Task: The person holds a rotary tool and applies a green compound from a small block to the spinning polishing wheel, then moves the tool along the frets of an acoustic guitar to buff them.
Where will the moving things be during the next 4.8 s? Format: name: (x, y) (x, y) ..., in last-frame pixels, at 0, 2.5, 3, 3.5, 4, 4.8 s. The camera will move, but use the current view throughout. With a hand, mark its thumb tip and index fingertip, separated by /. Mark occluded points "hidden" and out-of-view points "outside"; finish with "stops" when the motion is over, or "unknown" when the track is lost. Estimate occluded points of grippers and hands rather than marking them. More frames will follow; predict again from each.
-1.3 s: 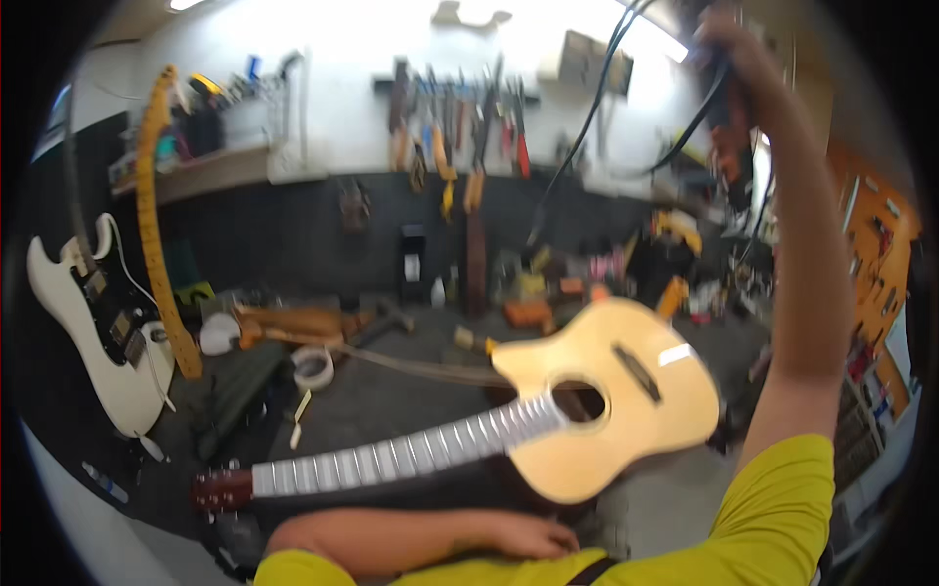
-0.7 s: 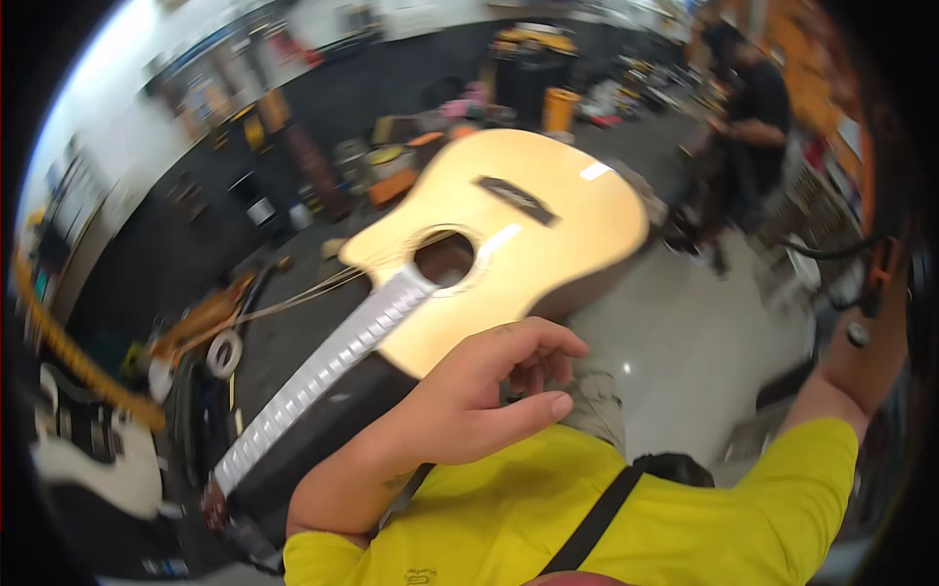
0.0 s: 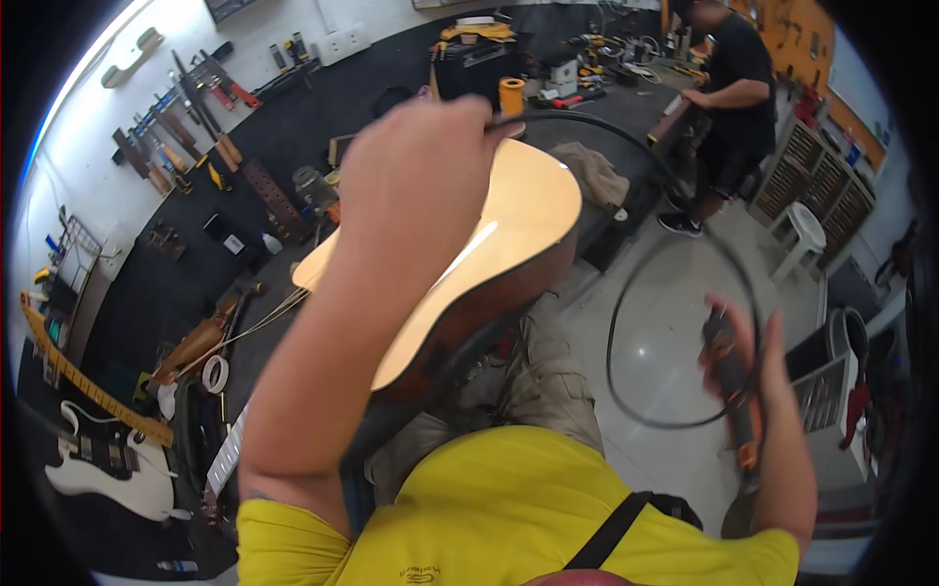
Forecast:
gray and orange rotary tool: (734, 393) hidden hidden (865, 358) (741, 381) (719, 376)
black power cord: (690, 212) (700, 390) (650, 387) (679, 369) (630, 352) (655, 263)
left hand: (499, 127)/(473, 127) (625, 453)/(625, 442) (589, 434)/(591, 423) (650, 358)/(651, 350) (714, 270)/(726, 280) outside/(669, 6)

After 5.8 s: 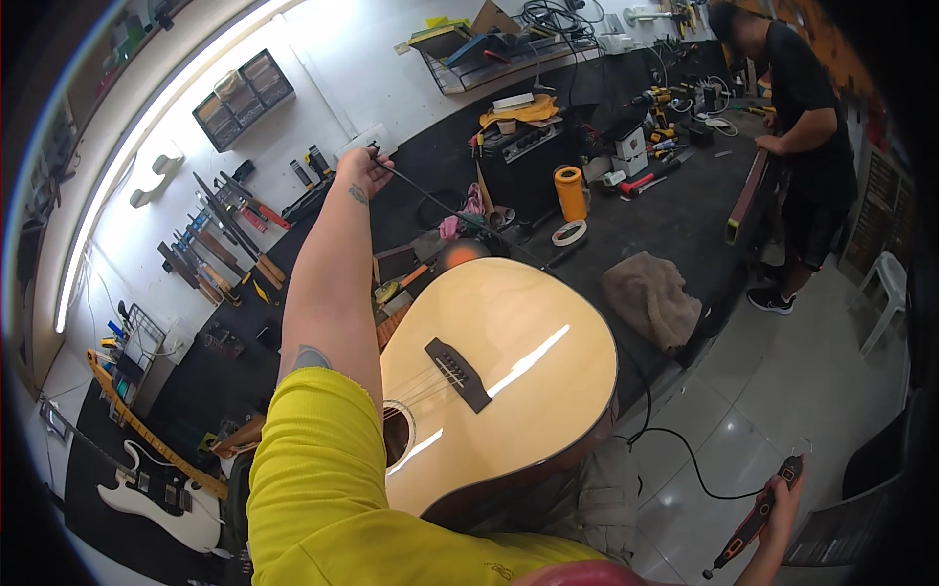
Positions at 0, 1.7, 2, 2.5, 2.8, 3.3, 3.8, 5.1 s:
gray and orange rotary tool: (756, 517) (195, 449) (196, 464) (166, 443) (201, 452) (172, 474) (175, 482) (180, 489)
black power cord: (587, 300) hidden hidden (283, 452) (267, 453) (264, 439) (246, 458) (337, 433)
bunch of loose guitar strings: (411, 396) (411, 396) (411, 396) (346, 453) (336, 428) (276, 382) (253, 463) (526, 196)
left hand: (372, 150)/(379, 149) (127, 442)/(185, 404) (179, 471)/(187, 435) (157, 451)/(165, 422) (184, 465)/(196, 440) (167, 492)/(167, 457) (167, 493)/(167, 462) (177, 501)/(177, 474)

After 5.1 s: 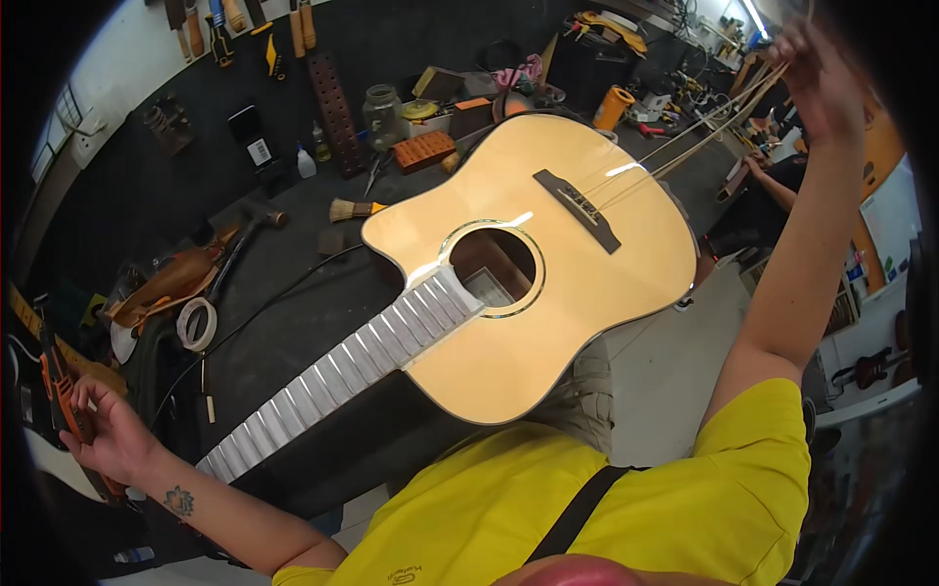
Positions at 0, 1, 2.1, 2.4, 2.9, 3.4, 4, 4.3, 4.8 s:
gray and orange rotary tool: (70, 410) (69, 393) (218, 342) (241, 331) (244, 333) (238, 338) (245, 331) (244, 335) (192, 346)
black power cord: (301, 278) (295, 278) (314, 250) (251, 279) (454, 137) (427, 132) (312, 217) (309, 228) (298, 250)
bunch of loose guitar strings: (719, 117) (607, 308) (582, 307) stops
green polishing compound block: hidden hidden hidden hidden hidden hidden hidden (561, 35) (358, 138)
left hand: (72, 437)/(63, 381) (72, 438)/(61, 372) (207, 346)/(223, 294) (239, 328)/(248, 292) (242, 333)/(251, 294) (233, 346)/(248, 301) (237, 347)/(254, 298) (236, 340)/(251, 294) (182, 345)/(194, 313)
right hand: (807, 32)/(791, 26) (673, 301)/(668, 321) (382, 167)/(375, 152) (395, 191)/(377, 169) (519, 45)/(522, 53) (530, 74)/(534, 72) (529, 70)/(541, 68) (571, 26)/(570, 39) (379, 140)/(384, 129)

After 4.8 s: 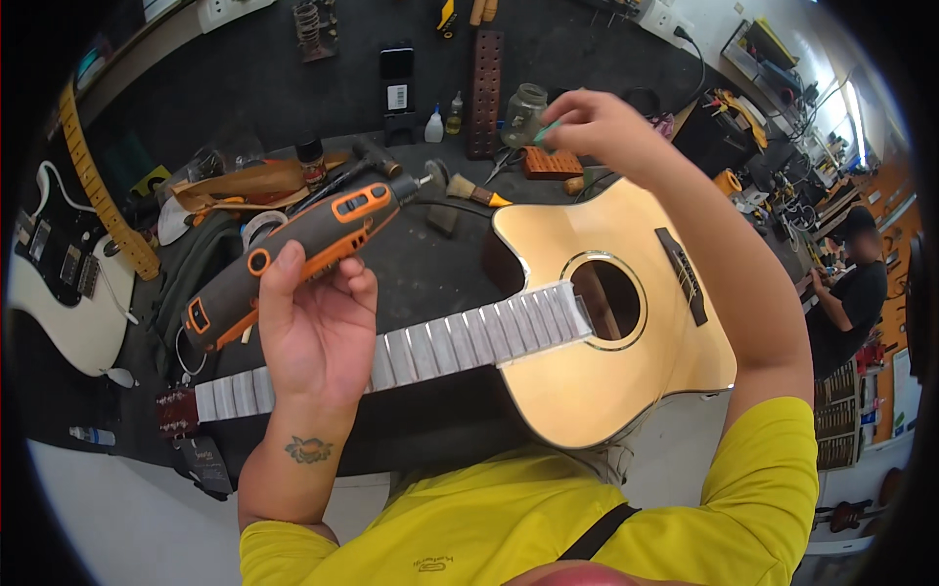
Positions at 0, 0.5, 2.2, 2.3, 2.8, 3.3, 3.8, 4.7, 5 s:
gray and orange rotary tool: (293, 252) (256, 254) (225, 274) (226, 275) (234, 283) (378, 283) (382, 301) (377, 297) (375, 295)
black power cord: (462, 208) (381, 231) (319, 245) (320, 244) (367, 231) (394, 219) (420, 209) (435, 206) (440, 205)
green polishing compound block: (546, 132) (353, 255) (353, 255) (353, 255) (412, 197) (546, 220) (536, 229) stops
left hand: (284, 246)/(309, 219) (297, 221)/(289, 205) (269, 229)/(244, 208) (266, 229)/(242, 207) (271, 247)/(248, 211) (444, 268)/(398, 206) (449, 299)/(393, 224) unknown
right hand: (549, 141)/(550, 132) (427, 263)/(436, 231) (433, 260)/(425, 251) (449, 254)/(437, 247) (437, 201)/(429, 189) (539, 223)/(530, 213) (530, 244)/(532, 227) (523, 244)/(527, 227) (522, 241)/(526, 224)

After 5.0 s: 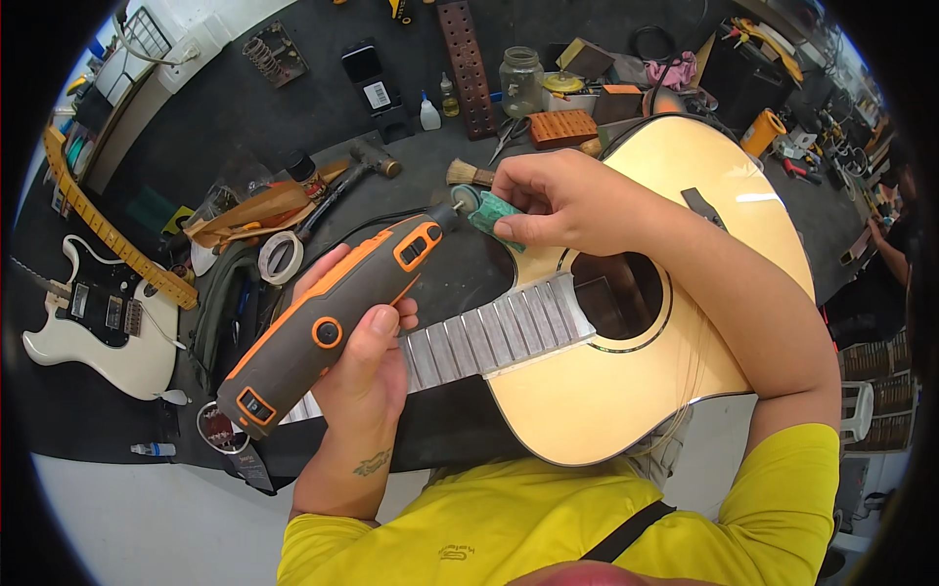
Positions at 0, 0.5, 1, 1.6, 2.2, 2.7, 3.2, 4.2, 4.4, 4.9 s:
gray and orange rotary tool: (332, 322) (330, 320) (381, 282) (384, 292) (388, 297) (388, 297) (400, 318) (383, 293) stops
black power cord: (386, 217) (387, 219) (446, 212) stops
green polishing compound block: (496, 218) (497, 219) (564, 178) (556, 180) stops
left hand: (385, 310)/(341, 246) (379, 307)/(339, 243) (380, 267)/(410, 246) (397, 280)/(420, 260) (404, 290)/(423, 255) (399, 288)/(419, 256) (415, 321)/(437, 268) (397, 283)/(420, 258) (368, 284)/(400, 255) (382, 277)/(399, 264)
right hand: (507, 231)/(513, 209) (506, 233)/(514, 209) (551, 172)/(560, 175) (541, 173)/(547, 173) (542, 173)/(551, 174) stops

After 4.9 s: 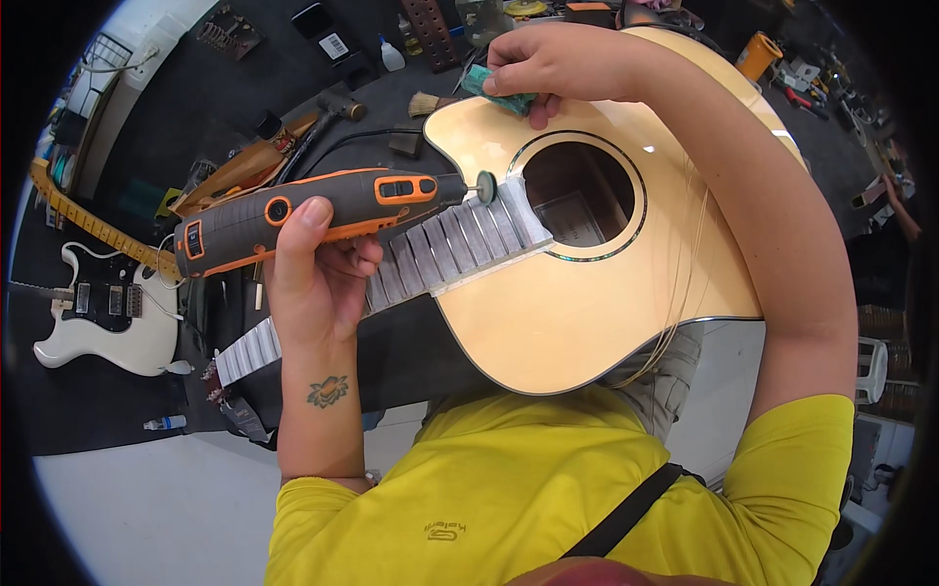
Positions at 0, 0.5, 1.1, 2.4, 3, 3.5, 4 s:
gray and orange rotary tool: (311, 217) (315, 221) (311, 219) (324, 235) (273, 220) (266, 232) (263, 242)
green polishing compound block: (499, 89) (499, 90) (499, 89) (497, 90) (491, 93) (503, 116) (330, 215)
left hand: (310, 202)/(335, 190) (312, 203)/(348, 190) (311, 212)/(348, 184) (322, 242)/(366, 197) (246, 220)/(281, 185) (256, 215)/(288, 188) (292, 209)/(281, 176)
right hand: (484, 87)/(503, 90) (483, 87)/(504, 90) (484, 87)/(505, 89) (482, 86)/(505, 91) (483, 93)/(502, 91) (514, 130)/(512, 96) (250, 164)/(221, 145)

